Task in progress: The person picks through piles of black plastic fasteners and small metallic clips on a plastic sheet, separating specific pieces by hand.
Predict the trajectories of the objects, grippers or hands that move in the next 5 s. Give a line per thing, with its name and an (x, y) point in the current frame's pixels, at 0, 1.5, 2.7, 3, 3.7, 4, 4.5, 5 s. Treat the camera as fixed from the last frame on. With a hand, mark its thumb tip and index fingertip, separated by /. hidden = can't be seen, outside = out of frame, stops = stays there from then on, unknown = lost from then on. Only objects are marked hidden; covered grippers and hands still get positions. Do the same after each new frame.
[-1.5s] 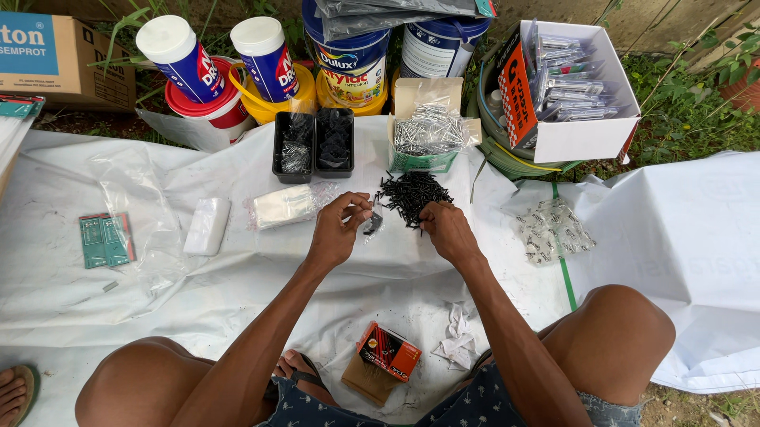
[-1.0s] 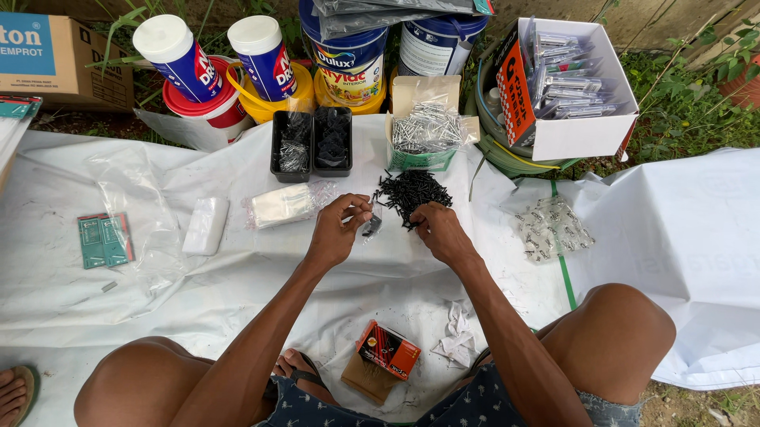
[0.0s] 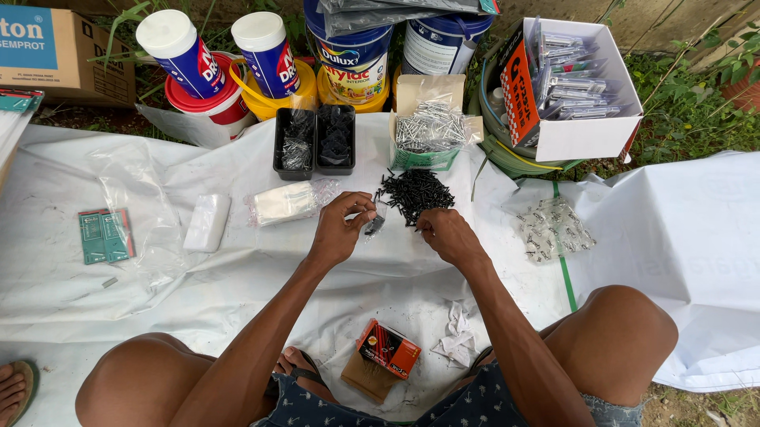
small clear plastic bag of black screws: (373, 223) (376, 221) (385, 214) (374, 207) (368, 206) (374, 207) (376, 206) (379, 210)
left hand: (372, 212)/(373, 211) (378, 215)/(379, 213) (397, 222)/(385, 201) (391, 214)/(379, 195) (385, 212)/(374, 194) (392, 212)/(382, 195) (396, 212)/(386, 194) (396, 216)/(389, 198)
right hand: (427, 233)/(422, 228) (391, 219)/(392, 197) (391, 226)/(395, 204) (412, 221)/(410, 209) (425, 223)/(417, 215) (427, 221)/(425, 219) (425, 218)/(421, 214) (427, 210)/(425, 207)

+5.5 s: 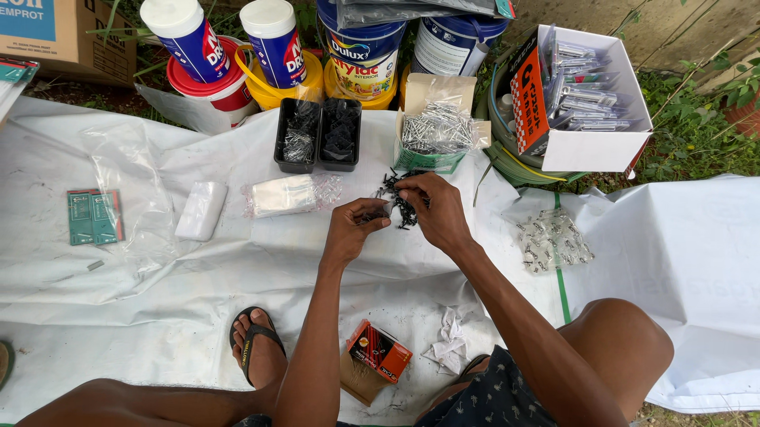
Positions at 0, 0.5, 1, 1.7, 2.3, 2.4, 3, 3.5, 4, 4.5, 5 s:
right hand: (403, 188)/(398, 182) (393, 191)/(385, 186) (437, 191)/(431, 186) (437, 231)/(435, 226) (409, 192)/(408, 183) (402, 187)/(402, 180) (389, 189)/(387, 183) (423, 223)/(418, 208) (425, 218)/(422, 217) (424, 221)/(421, 220) (418, 220)/(417, 216)

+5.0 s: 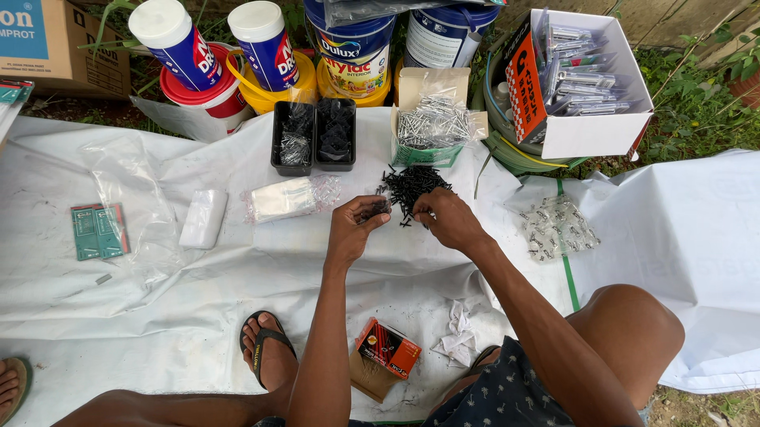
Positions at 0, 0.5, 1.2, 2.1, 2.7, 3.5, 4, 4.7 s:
right hand: (418, 215)/(417, 212) (390, 181)/(388, 176) (376, 190)/(373, 186) (429, 227)/(428, 220) (438, 206)/(434, 201) (388, 187)/(386, 179) (382, 188)/(385, 181) (420, 174)/(418, 170)

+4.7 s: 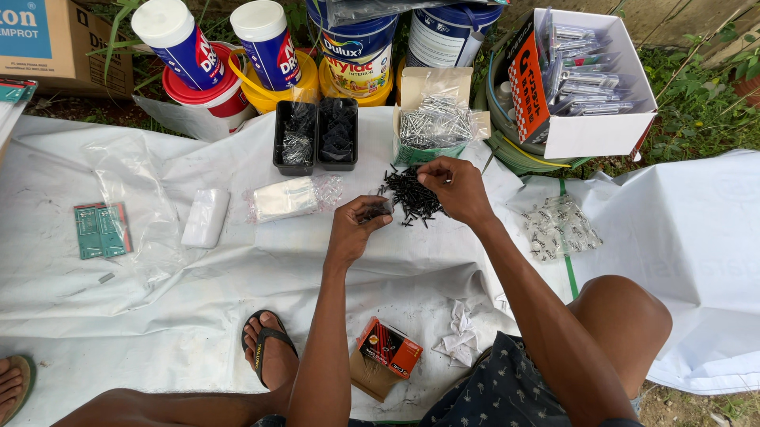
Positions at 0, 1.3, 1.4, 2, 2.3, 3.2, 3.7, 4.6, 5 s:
right hand: (422, 175)/(420, 170) (411, 188)/(410, 183) (402, 188)/(400, 184) (399, 192)/(398, 191) (398, 193)/(396, 192) (437, 224)/(435, 220) (432, 223)/(431, 222) (421, 223)/(417, 222) (400, 184)/(398, 174)

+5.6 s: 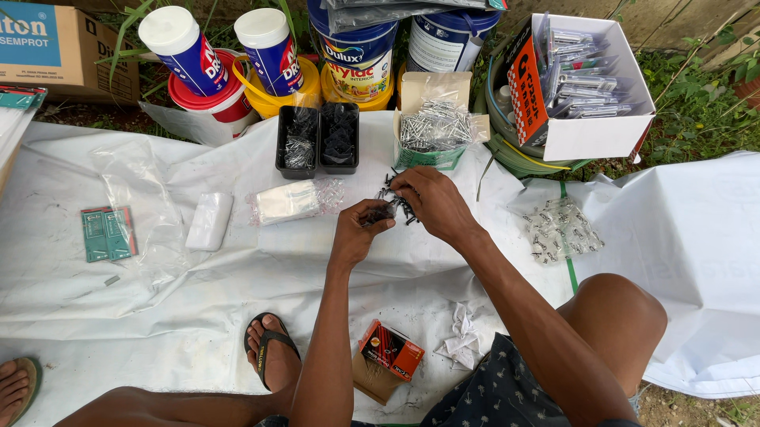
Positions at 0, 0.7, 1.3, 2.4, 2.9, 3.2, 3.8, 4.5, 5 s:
right hand: (399, 189)/(395, 188) (405, 180)/(394, 176) (426, 221)/(426, 219) (423, 222)/(430, 217) (415, 219)/(417, 213) (415, 230)/(414, 227) (423, 198)/(423, 188) (397, 194)/(390, 187) (419, 184)/(410, 181)

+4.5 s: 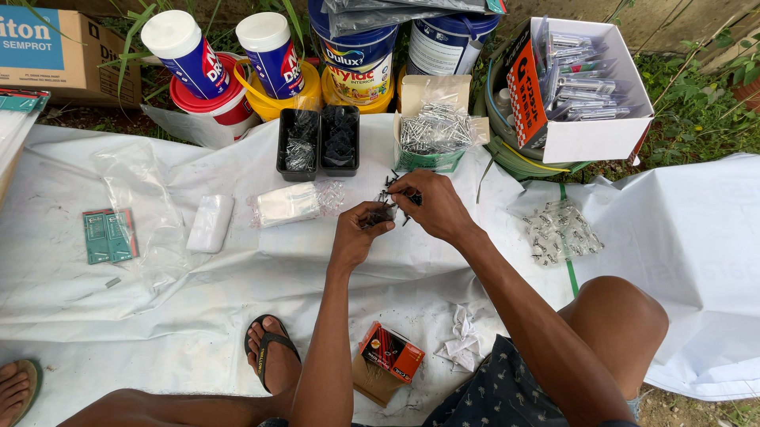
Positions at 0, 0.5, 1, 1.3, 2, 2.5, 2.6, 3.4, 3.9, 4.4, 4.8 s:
right hand: (397, 197)/(390, 190) (419, 186)/(410, 183) (426, 210)/(423, 206) (443, 220)/(440, 216) (418, 192)/(414, 182) (386, 192)/(384, 181) (382, 195)/(381, 186) (445, 220)/(454, 208) (445, 220)/(444, 212) (408, 187)/(407, 175) (390, 192)/(389, 181)

